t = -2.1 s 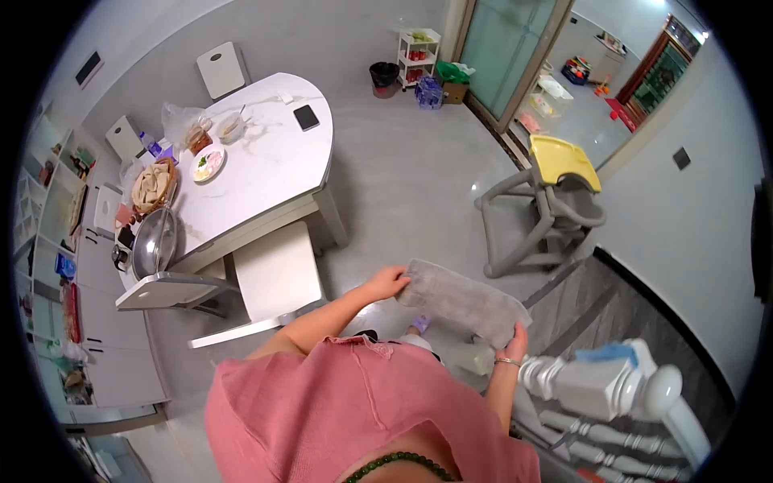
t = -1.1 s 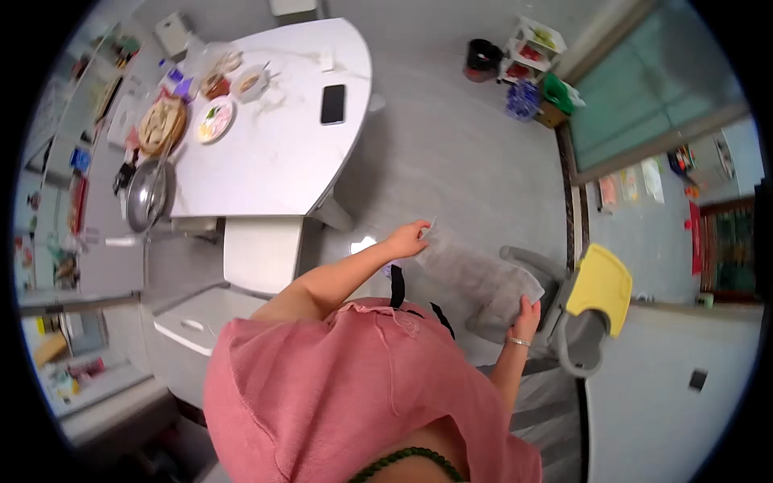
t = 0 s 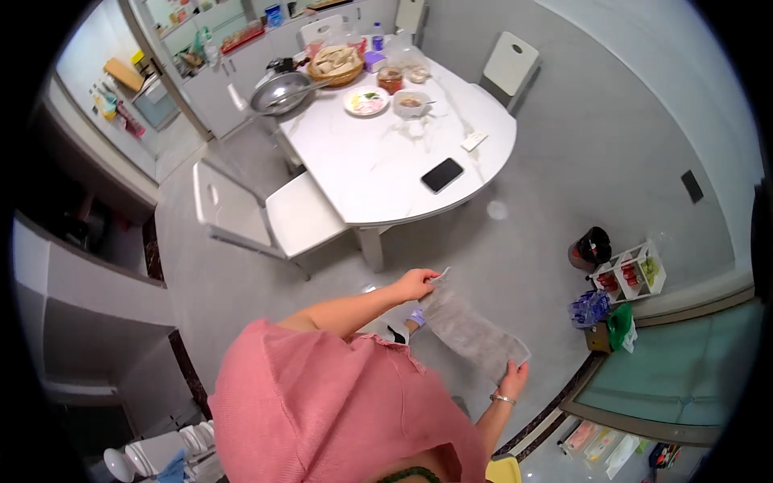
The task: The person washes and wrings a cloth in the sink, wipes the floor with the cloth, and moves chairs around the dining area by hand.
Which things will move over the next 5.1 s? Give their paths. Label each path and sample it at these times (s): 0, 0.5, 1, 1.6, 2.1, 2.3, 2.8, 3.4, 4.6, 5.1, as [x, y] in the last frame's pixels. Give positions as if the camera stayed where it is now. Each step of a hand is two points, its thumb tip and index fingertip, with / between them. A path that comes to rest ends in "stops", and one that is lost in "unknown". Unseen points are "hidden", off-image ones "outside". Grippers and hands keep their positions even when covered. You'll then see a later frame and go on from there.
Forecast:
grey cleaning cloth: [471, 328] [554, 287] [593, 238] [587, 159] [559, 112] [546, 101] [527, 82] [521, 83] [556, 130] [560, 165]
white dining chair with grey legs: [505, 75] [505, 75] [505, 75] [505, 75] [505, 75] [505, 75] [499, 82] [505, 79] [571, 178] [599, 262]
left hand: [432, 287]/[441, 276] [530, 245]/[534, 247] [569, 212]/[571, 215] [590, 162]/[579, 161] [559, 112]/[552, 110] [546, 101]/[540, 100] [528, 83]/[522, 83] [525, 85]/[518, 86] [555, 132]/[549, 129] [560, 166]/[555, 163]
right hand: [511, 361]/[516, 354] [579, 315]/[582, 311] [616, 257]/[616, 257] [593, 154]/[588, 157] [572, 101]/[568, 102] [561, 85]/[558, 87] [524, 51]/[526, 50] [524, 44]/[522, 48] [614, 156]/[612, 158] [658, 251]/[654, 252]

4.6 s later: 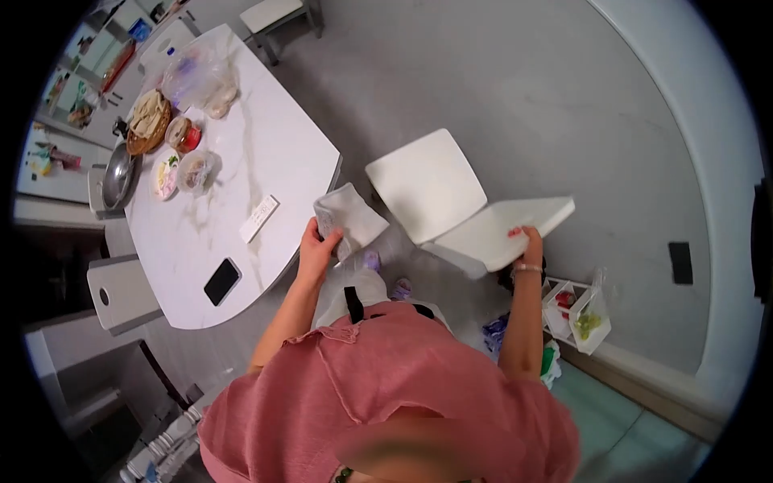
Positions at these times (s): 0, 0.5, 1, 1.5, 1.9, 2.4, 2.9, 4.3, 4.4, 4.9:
grey cleaning cloth: [351, 219] [380, 259] [430, 268] [473, 234] [475, 168] [466, 153] [474, 170] [476, 164] [478, 163] [489, 173]
white dining chair with grey legs: [463, 217] [484, 336] [471, 367] [488, 304] stops
left hand: [341, 230]/[335, 219] [375, 266]/[372, 254] [425, 271]/[420, 259] [472, 235]/[468, 224] [471, 193]/[475, 177] [428, 135]/[431, 134] [422, 150]/[421, 149] [457, 160]/[468, 154] [465, 166]/[471, 155] [476, 177]/[486, 172]
right hand: [525, 225]/[522, 227] [536, 404]/[531, 399] [500, 452]/[497, 447] [530, 313]/[539, 307] [480, 179]/[473, 176] [497, 158]/[487, 158] [515, 180]/[513, 182] [476, 182]/[487, 172] [478, 180]/[490, 172] [487, 184]/[498, 179]

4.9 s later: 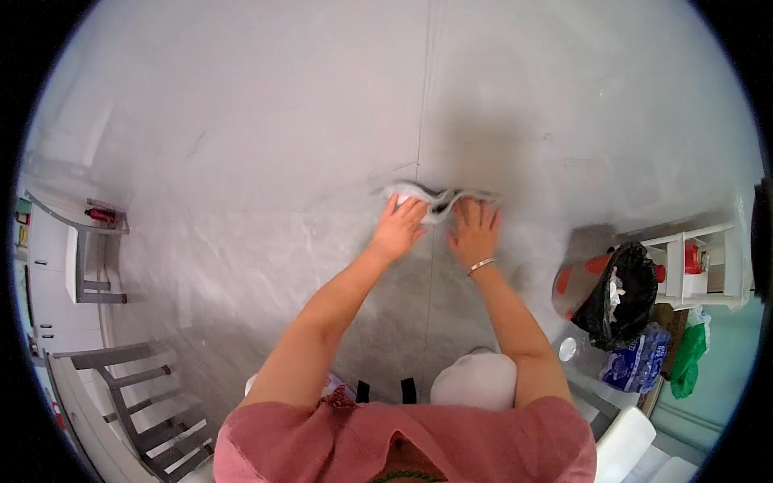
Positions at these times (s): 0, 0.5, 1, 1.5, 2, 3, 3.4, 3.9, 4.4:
grey cleaning cloth: [435, 203] [436, 206] [533, 161] [463, 213] [528, 175] [524, 171] [499, 217] [701, 96] [506, 130]
left hand: [421, 234]/[426, 207] [429, 229]/[437, 202] [536, 180]/[558, 157] [445, 231]/[456, 216] [504, 195]/[528, 173] [517, 196]/[549, 179] [491, 227]/[492, 220] [657, 119]/[695, 102] [466, 198]/[481, 155]
right hand: [453, 229]/[463, 199] [434, 233]/[458, 206] [549, 187]/[590, 166] [467, 223]/[480, 212] [523, 200]/[560, 178] [514, 200]/[550, 181] [502, 220]/[504, 215] unknown

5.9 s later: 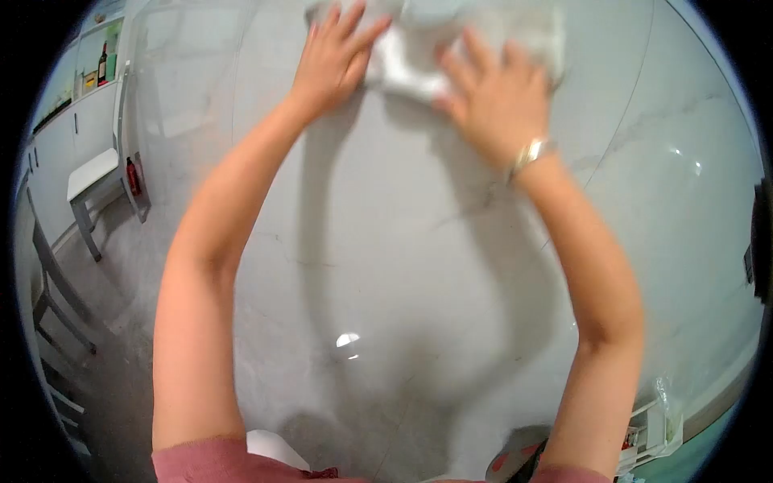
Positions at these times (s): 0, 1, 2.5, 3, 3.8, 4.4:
grey cleaning cloth: [429, 51] [388, 5] [426, 337] [376, 337] [258, 245] [340, 331]
left hand: [368, 57]/[386, 26] outside [406, 349]/[405, 326] [380, 340]/[349, 319] [252, 234]/[234, 233] [332, 334]/[319, 341]
right hand: [447, 104]/[455, 57] [402, 0]/outside [432, 375]/[433, 348] [408, 367]/[403, 344] [263, 263]/[259, 238] [354, 352]/[340, 332]

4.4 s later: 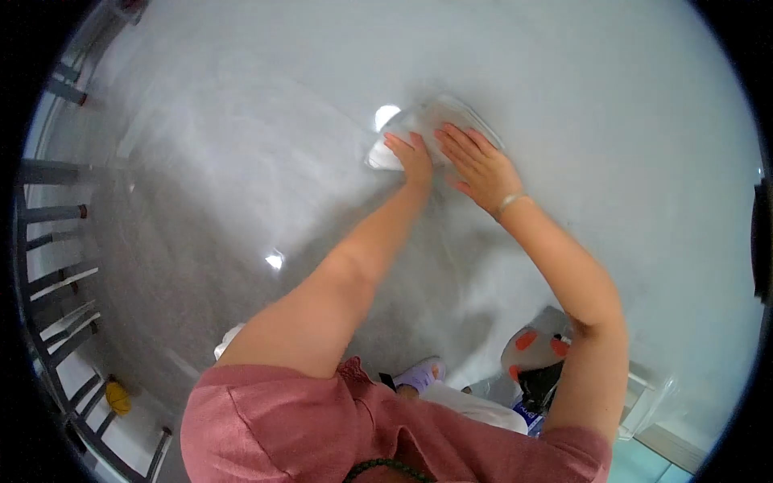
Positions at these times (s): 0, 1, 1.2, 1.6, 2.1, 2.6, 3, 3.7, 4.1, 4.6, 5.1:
grey cleaning cloth: [432, 130] [493, 212] [471, 186] [511, 242] [487, 237] [467, 246] [467, 274] [312, 264] [391, 258] [308, 180] [234, 231]
left hand: [414, 129]/[385, 134] [477, 194]/[443, 172] [455, 171]/[419, 143] [494, 231]/[481, 201] [471, 253]/[491, 228] [453, 250]/[460, 224] [460, 280]/[468, 263] [293, 250]/[316, 231] [401, 260]/[416, 246] [312, 187]/[320, 158] [244, 241]/[237, 212]
right hand: [456, 180]/[443, 139] [502, 258]/[520, 228] [483, 239]/[503, 210] [515, 280]/[523, 255] [486, 283]/[500, 258] [458, 288]/[467, 265] [460, 314]/[467, 295] [322, 306]/[318, 288] [389, 316]/[391, 292] [333, 233]/[314, 210] [276, 268]/[261, 255]

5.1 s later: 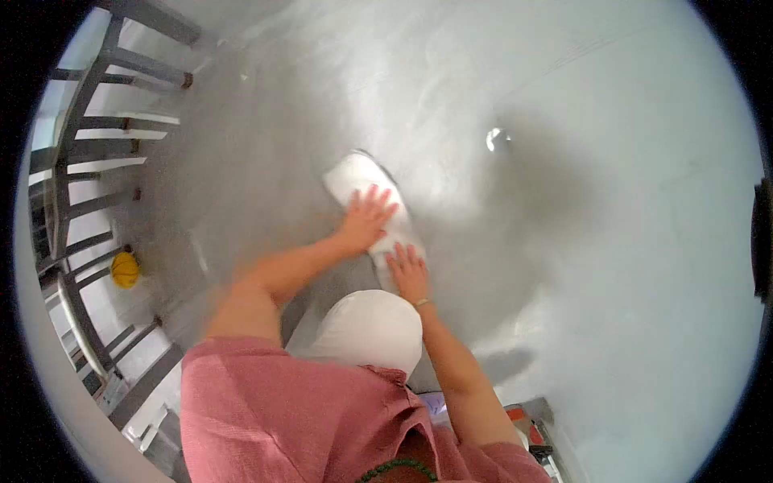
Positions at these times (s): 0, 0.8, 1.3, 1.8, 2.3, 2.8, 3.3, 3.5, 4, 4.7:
grey cleaning cloth: [378, 217] [419, 97] [327, 214] [427, 85] [442, 74] [450, 54] [298, 22] [238, 79] [376, 29] [264, 4]
left hand: [383, 233]/[395, 205] [419, 101]/[419, 73] [332, 231]/[322, 198] [434, 108]/[452, 85] [457, 98]/[463, 85] [466, 64]/[469, 44] [305, 12]/outside [248, 70]/[239, 57] [395, 33]/[403, 13] outside
right hand: [399, 274]/[391, 254] [442, 144]/[430, 120] [370, 245]/[354, 233] [457, 164]/[438, 137] [456, 154]/[445, 136] [461, 115]/[445, 81] [320, 50]/[310, 29] [275, 102]/[260, 86] [371, 79]/[378, 52] [285, 21]/[282, 3]

